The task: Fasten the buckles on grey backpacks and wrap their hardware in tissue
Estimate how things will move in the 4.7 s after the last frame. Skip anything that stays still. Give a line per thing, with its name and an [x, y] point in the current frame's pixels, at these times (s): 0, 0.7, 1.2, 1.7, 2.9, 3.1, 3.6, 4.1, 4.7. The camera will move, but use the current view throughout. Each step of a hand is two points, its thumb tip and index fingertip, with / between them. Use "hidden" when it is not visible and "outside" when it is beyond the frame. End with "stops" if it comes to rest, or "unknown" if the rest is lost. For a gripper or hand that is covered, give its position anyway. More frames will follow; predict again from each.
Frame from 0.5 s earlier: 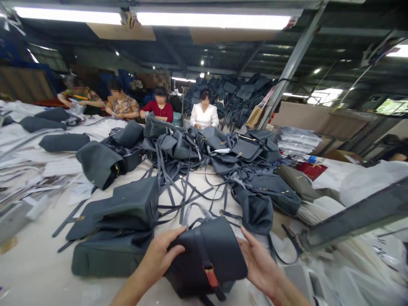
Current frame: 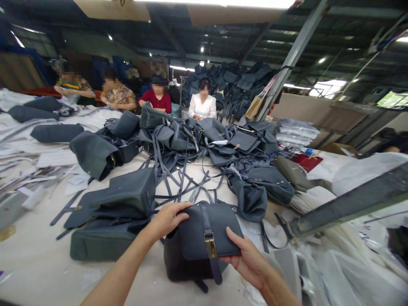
grey backpack with gold buckle: [201, 241] [207, 233] [205, 236] [204, 237] [205, 238] [204, 238] [202, 242] stops
left hand: [186, 215]/[194, 205] [204, 244]/[201, 253] [199, 266]/[189, 253] [197, 255]/[184, 254] [200, 247]/[188, 255] [200, 249]/[187, 255] [199, 256]/[187, 259] [194, 264]/[189, 262] [194, 264]/[189, 264]
right hand: [224, 227]/[218, 226] [221, 234]/[215, 229] [218, 239]/[213, 234] [211, 247]/[207, 239] [216, 246]/[207, 242] [214, 248]/[207, 244] [212, 250]/[205, 245] stops

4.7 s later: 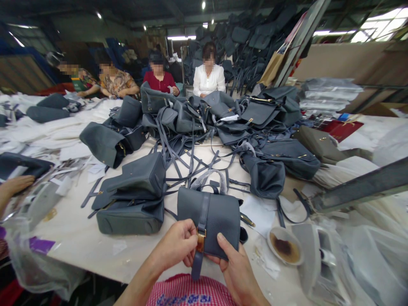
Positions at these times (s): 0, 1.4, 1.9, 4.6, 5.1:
left hand: [203, 240]/[198, 240] [205, 246]/[196, 243] [199, 246]/[196, 244] [204, 246]/[207, 252] [165, 255]/[176, 253]

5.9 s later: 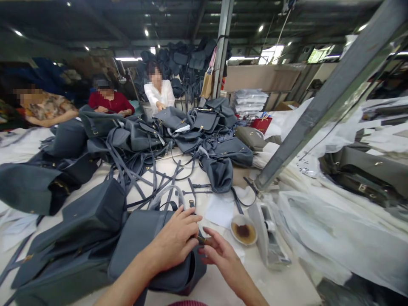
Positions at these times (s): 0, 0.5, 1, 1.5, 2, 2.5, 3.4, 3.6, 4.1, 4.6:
grey backpack with gold buckle: [156, 253] [156, 260] [153, 263] [154, 259] [153, 257] [153, 259] [153, 259] [152, 260] [153, 256] [152, 261]
left hand: [194, 243]/[197, 246] [201, 250]/[204, 253] [201, 248]/[202, 255] [202, 245]/[204, 252] [201, 241]/[203, 249] [201, 245]/[204, 251] [202, 243]/[205, 249] [201, 245]/[204, 252] [199, 239]/[202, 245] [200, 248]/[203, 253]
right hand: [206, 244]/[203, 233] [211, 251]/[205, 253] [209, 256]/[210, 257] [210, 244]/[208, 252] [215, 241]/[216, 251] [210, 242]/[205, 248] [210, 241]/[209, 247] [210, 241]/[213, 248] [215, 241]/[212, 247] [211, 242]/[211, 245]

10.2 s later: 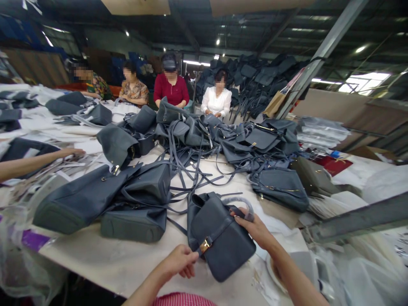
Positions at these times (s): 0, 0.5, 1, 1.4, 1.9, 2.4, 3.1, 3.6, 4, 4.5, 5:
grey backpack with gold buckle: [220, 235] [209, 251] [217, 244] [224, 238] [222, 238] [222, 238] [220, 239] stops

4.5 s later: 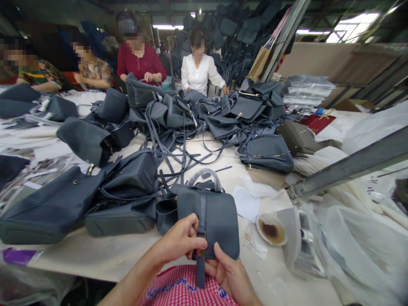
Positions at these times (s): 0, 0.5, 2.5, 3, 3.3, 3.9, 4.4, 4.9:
grey backpack with gold buckle: [203, 222] [203, 221] [203, 225] [202, 227] [202, 228] [199, 222] [196, 220] [194, 219]
left hand: [206, 246]/[197, 233] [208, 248]/[198, 235] [203, 250]/[203, 240] [211, 247]/[200, 240] [205, 254]/[199, 242] [192, 243]/[196, 243] [185, 245]/[192, 244] [185, 239]/[188, 248]
right hand: [213, 241]/[200, 235] [213, 240]/[202, 235] [209, 248]/[209, 244] [207, 251]/[206, 242] [210, 257]/[206, 250] [201, 251]/[198, 243] [200, 249]/[200, 244] [197, 245]/[196, 241]

